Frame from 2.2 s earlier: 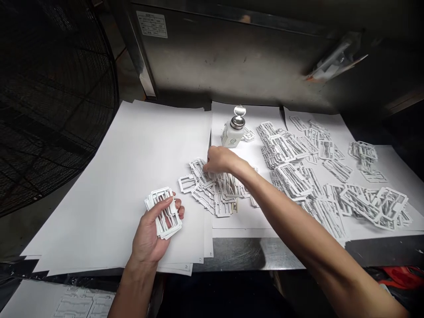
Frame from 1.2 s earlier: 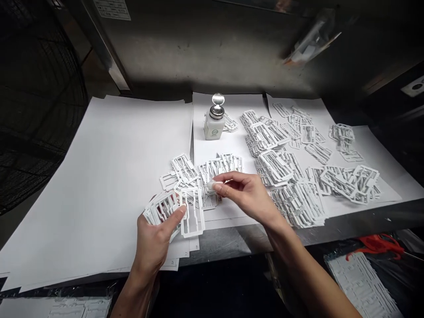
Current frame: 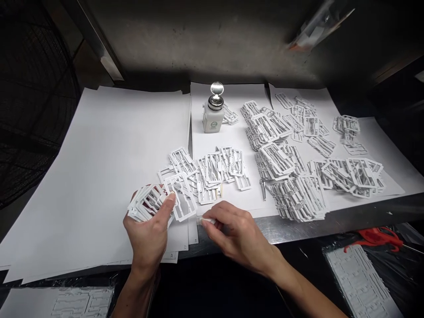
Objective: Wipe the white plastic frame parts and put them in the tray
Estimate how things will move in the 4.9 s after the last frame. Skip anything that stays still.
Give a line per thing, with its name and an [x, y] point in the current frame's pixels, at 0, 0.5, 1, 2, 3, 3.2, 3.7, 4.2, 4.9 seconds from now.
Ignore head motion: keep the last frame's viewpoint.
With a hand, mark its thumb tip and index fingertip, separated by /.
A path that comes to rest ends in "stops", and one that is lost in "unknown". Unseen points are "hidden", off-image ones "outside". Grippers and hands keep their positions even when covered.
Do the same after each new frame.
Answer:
stack of white plastic frames: [148, 205] [147, 205] [154, 208] [153, 209] [155, 201] [152, 201] [145, 202] [139, 203] [137, 206]
white plastic frame: [181, 196] [180, 197] [188, 198] [185, 199] [184, 194] [183, 196] [185, 199] [185, 201] [185, 205]
small white wiping pad: [208, 221] [215, 206] [201, 226] [199, 225] [185, 208] [187, 215] [194, 222] [210, 224] [200, 229]
left hand: [176, 196]/[168, 190] [175, 196]/[166, 189] [173, 195]/[170, 186] [167, 191]/[168, 184] [178, 194]/[175, 187] [176, 193]/[172, 186] [171, 192]/[164, 189] [167, 194]/[157, 187] [163, 195]/[154, 187]
right hand: [208, 222]/[203, 224] [212, 208]/[208, 208] [200, 215]/[200, 223] [197, 213]/[199, 223] [189, 213]/[181, 209] [191, 214]/[182, 214] [196, 222]/[187, 221] [209, 215]/[209, 219] [205, 223]/[200, 229]

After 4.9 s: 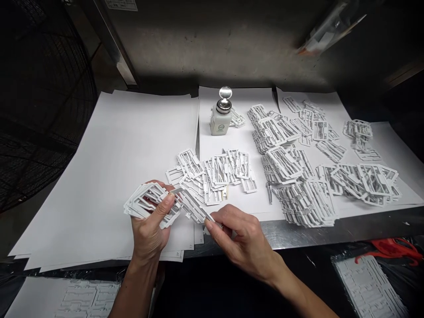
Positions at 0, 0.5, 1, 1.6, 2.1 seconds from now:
stack of white plastic frames: [150, 203] [175, 199] [180, 206] [185, 214] [178, 204]
white plastic frame: [193, 205] [166, 209] [180, 202] [188, 212] [180, 202]
small white wiping pad: [208, 229] hidden hidden [185, 186] [197, 211]
left hand: [173, 194]/[165, 186] [156, 193]/[182, 185] unknown
right hand: [213, 223]/[208, 229] [190, 232]/[186, 230] [191, 233]/[188, 240] [191, 188]/[188, 183] [198, 213]/[194, 211]

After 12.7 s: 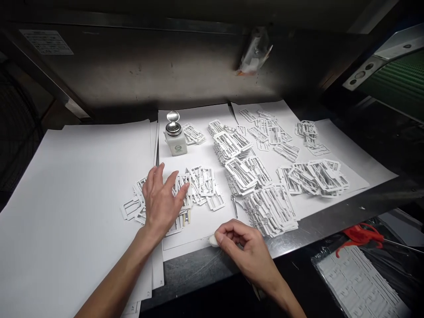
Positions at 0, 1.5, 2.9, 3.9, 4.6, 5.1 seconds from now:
small white wiping pad: [213, 239] [203, 236] [200, 200] [166, 246] [200, 245] [172, 263]
white plastic frame: hidden [166, 196] [170, 234] [170, 218] [179, 223] [164, 234]
left hand: [187, 184]/[179, 174] [155, 183]/[157, 186] [168, 232]/[173, 215] [165, 223]/[168, 212] [170, 224]/[173, 214] [159, 221]/[169, 206]
right hand: [218, 235]/[216, 242] [208, 231]/[208, 236] [201, 201]/[193, 197] [173, 252]/[163, 246] [201, 243]/[201, 251] [171, 268]/[171, 267]

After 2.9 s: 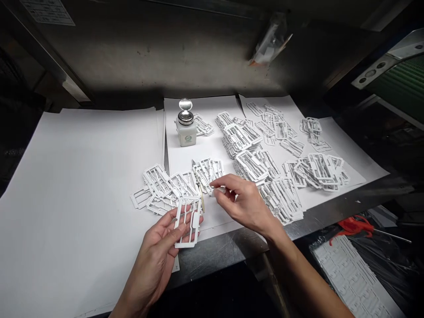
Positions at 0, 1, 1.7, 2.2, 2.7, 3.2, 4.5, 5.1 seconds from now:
small white wiping pad: [217, 190] [187, 233] [218, 233] [193, 249] [184, 204] [180, 209] [193, 206] [194, 241]
white plastic frame: [187, 222] [188, 206] [195, 212] [181, 222] [181, 230] [182, 234] [182, 231] [177, 217]
left hand: [188, 220]/[188, 204] [183, 211]/[185, 201] [188, 213]/[187, 204] [178, 209]/[183, 196] [175, 206]/[189, 205] [174, 206]/[188, 216] [179, 208]/[189, 206] [166, 202]/[179, 189]
right hand: [219, 191]/[210, 187] [195, 238]/[184, 233] [219, 231]/[218, 238] [193, 253]/[191, 252] [188, 207]/[184, 203] [184, 210]/[179, 208] [195, 210]/[191, 210] [192, 246]/[184, 247]

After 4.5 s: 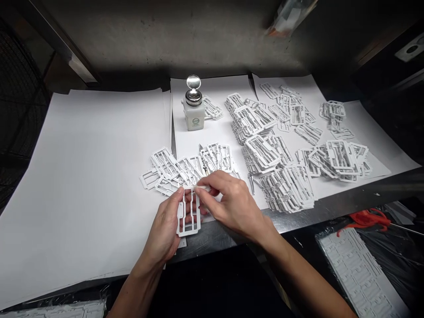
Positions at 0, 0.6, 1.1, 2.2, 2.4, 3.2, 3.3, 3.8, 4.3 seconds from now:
small white wiping pad: [201, 188] [201, 220] [182, 209] [207, 203] [209, 196] [184, 193] [186, 191] [214, 208] [205, 212]
white plastic frame: [189, 211] [185, 198] [184, 195] [167, 162] [167, 174] [168, 196] [167, 197] [158, 200] [164, 203]
white plastic frame: hidden hidden hidden [190, 173] [189, 174] [190, 214] [192, 215] [187, 206] [185, 203]
left hand: [186, 189]/[196, 188] [174, 182]/[187, 171] [169, 181]/[188, 172] [189, 168]/[180, 152] [186, 177]/[181, 165] [191, 202]/[186, 179] [191, 203]/[184, 179] [181, 197]/[176, 181] [180, 189]/[180, 175]
right hand: [202, 192]/[198, 191] [199, 224]/[191, 225] [187, 216]/[180, 218] [210, 197]/[209, 204] [213, 193]/[211, 198] [188, 192]/[181, 189] [189, 191]/[183, 189] [212, 208]/[207, 210] [202, 211]/[200, 210]

